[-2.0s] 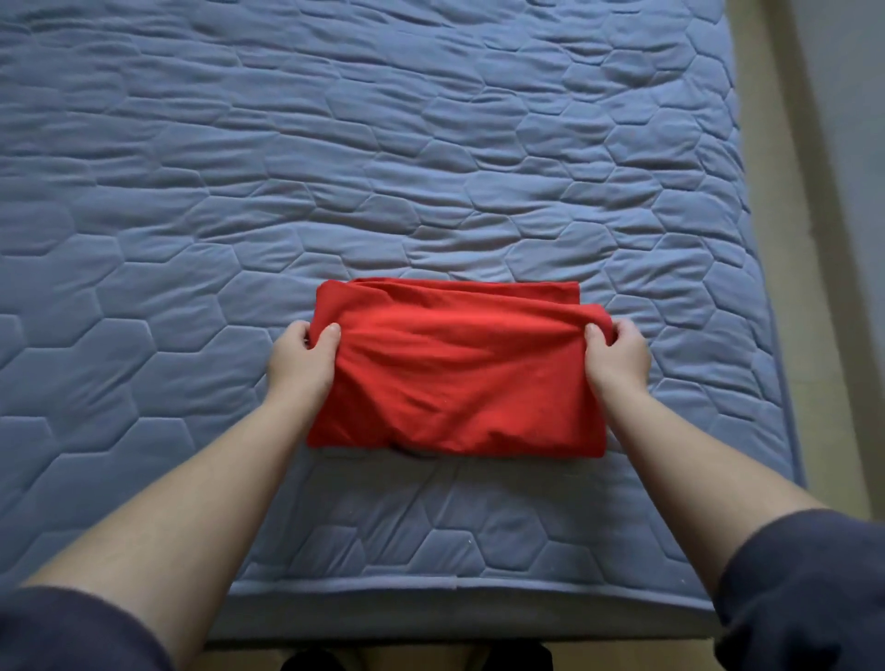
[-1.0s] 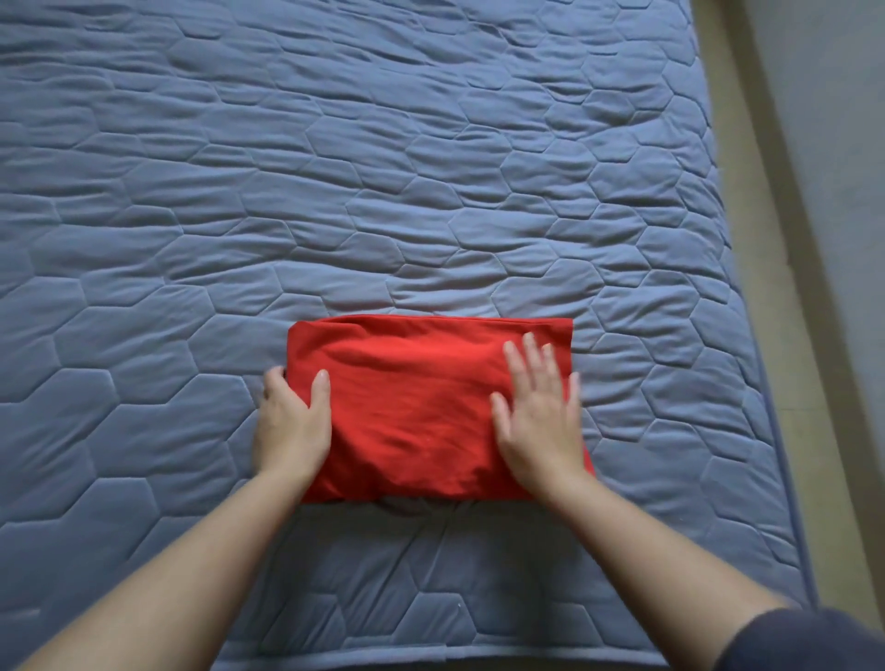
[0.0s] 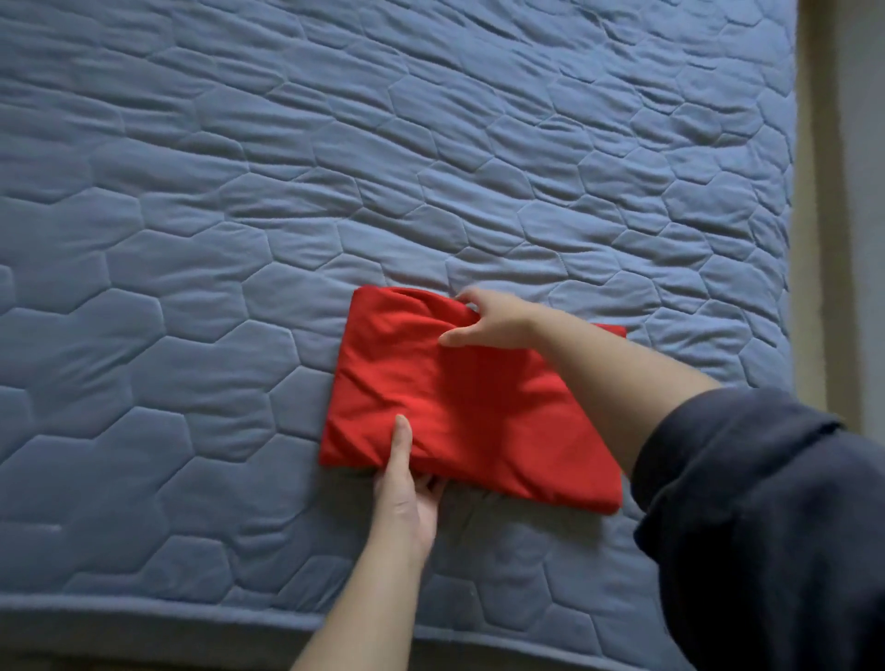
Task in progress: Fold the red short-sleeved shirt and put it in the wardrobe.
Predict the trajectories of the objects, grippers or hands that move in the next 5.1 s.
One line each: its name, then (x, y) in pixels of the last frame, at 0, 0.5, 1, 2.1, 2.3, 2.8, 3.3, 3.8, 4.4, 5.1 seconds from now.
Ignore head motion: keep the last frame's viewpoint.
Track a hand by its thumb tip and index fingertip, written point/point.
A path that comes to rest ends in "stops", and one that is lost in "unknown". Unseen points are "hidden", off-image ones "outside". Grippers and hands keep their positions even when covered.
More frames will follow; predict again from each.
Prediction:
red short-sleeved shirt: (467, 401) (538, 10) (443, 390) (450, 313) (484, 300) hidden hidden hidden hidden hidden
left hand: (411, 417)/(423, 418) (445, 74)/(458, 2) (313, 518)/(366, 482) (396, 282)/(372, 290) (382, 315)/(374, 297) unknown
right hand: (440, 338)/(455, 309) (651, 105)/(643, 16) (536, 520)/(516, 506) (514, 308)/(512, 318) (602, 299)/(589, 280) unknown

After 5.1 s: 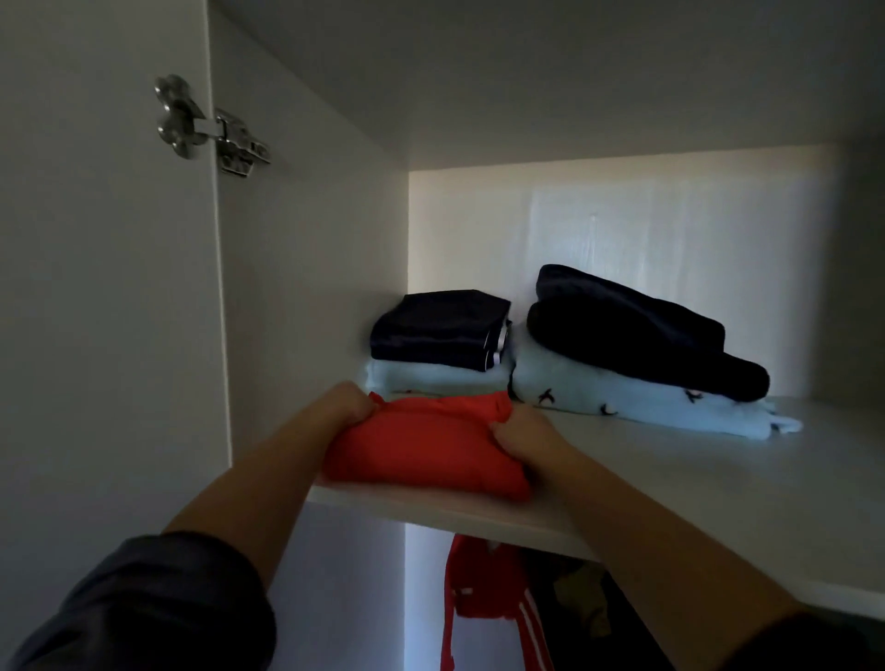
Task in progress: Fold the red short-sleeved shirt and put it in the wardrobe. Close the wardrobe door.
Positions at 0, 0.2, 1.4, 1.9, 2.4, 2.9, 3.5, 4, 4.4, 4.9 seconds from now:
red short-sleeved shirt: (429, 445) (426, 439) (415, 403) (401, 414) (401, 414) (401, 414) (401, 414) hidden hidden hidden
white wardrobe door with black knob: (97, 318) (97, 318) (97, 318) (97, 318) (97, 318) outside outside (371, 502) (384, 467) (392, 492)
left hand: (380, 395)/(359, 406) (385, 384)/(368, 377) (385, 387)/(385, 381) outside/(241, 641) unknown
right hand: (494, 422)/(492, 438) (489, 417)/(502, 392) (428, 406)/(439, 402) outside/(422, 654) unknown

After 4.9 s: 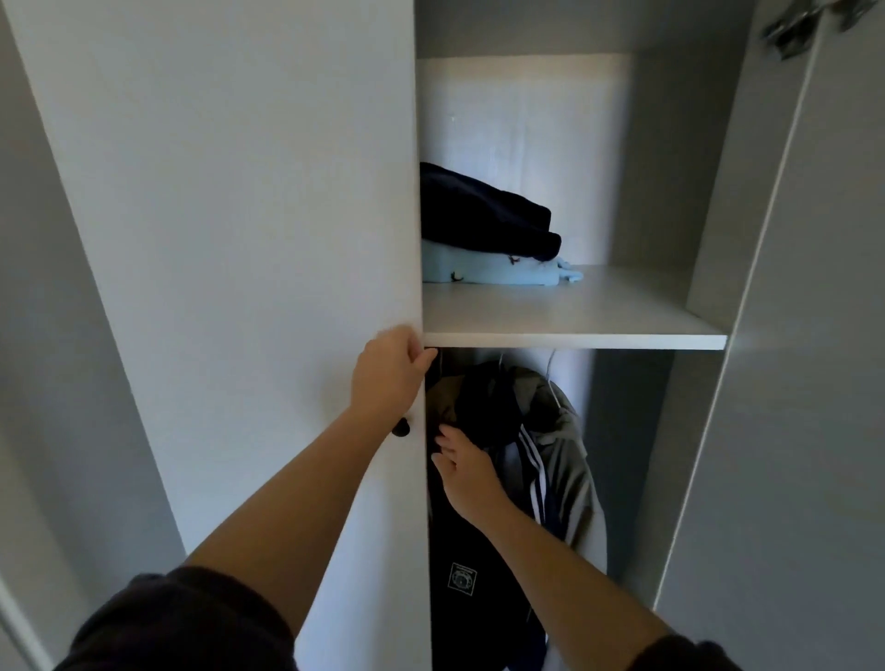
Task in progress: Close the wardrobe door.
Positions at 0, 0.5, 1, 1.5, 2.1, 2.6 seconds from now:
white wardrobe door with black knob: (265, 307) (246, 350) stops
white wardrobe door with black knob: (802, 387) (802, 387) outside outside (581, 404) (570, 392)
left hand: (430, 344)/(415, 357) outside outside outside (454, 385)/(426, 385) (445, 362)/(407, 385)
right hand: (434, 452)/(436, 427) outside outside outside (466, 496)/(464, 500) (456, 447)/(457, 450)

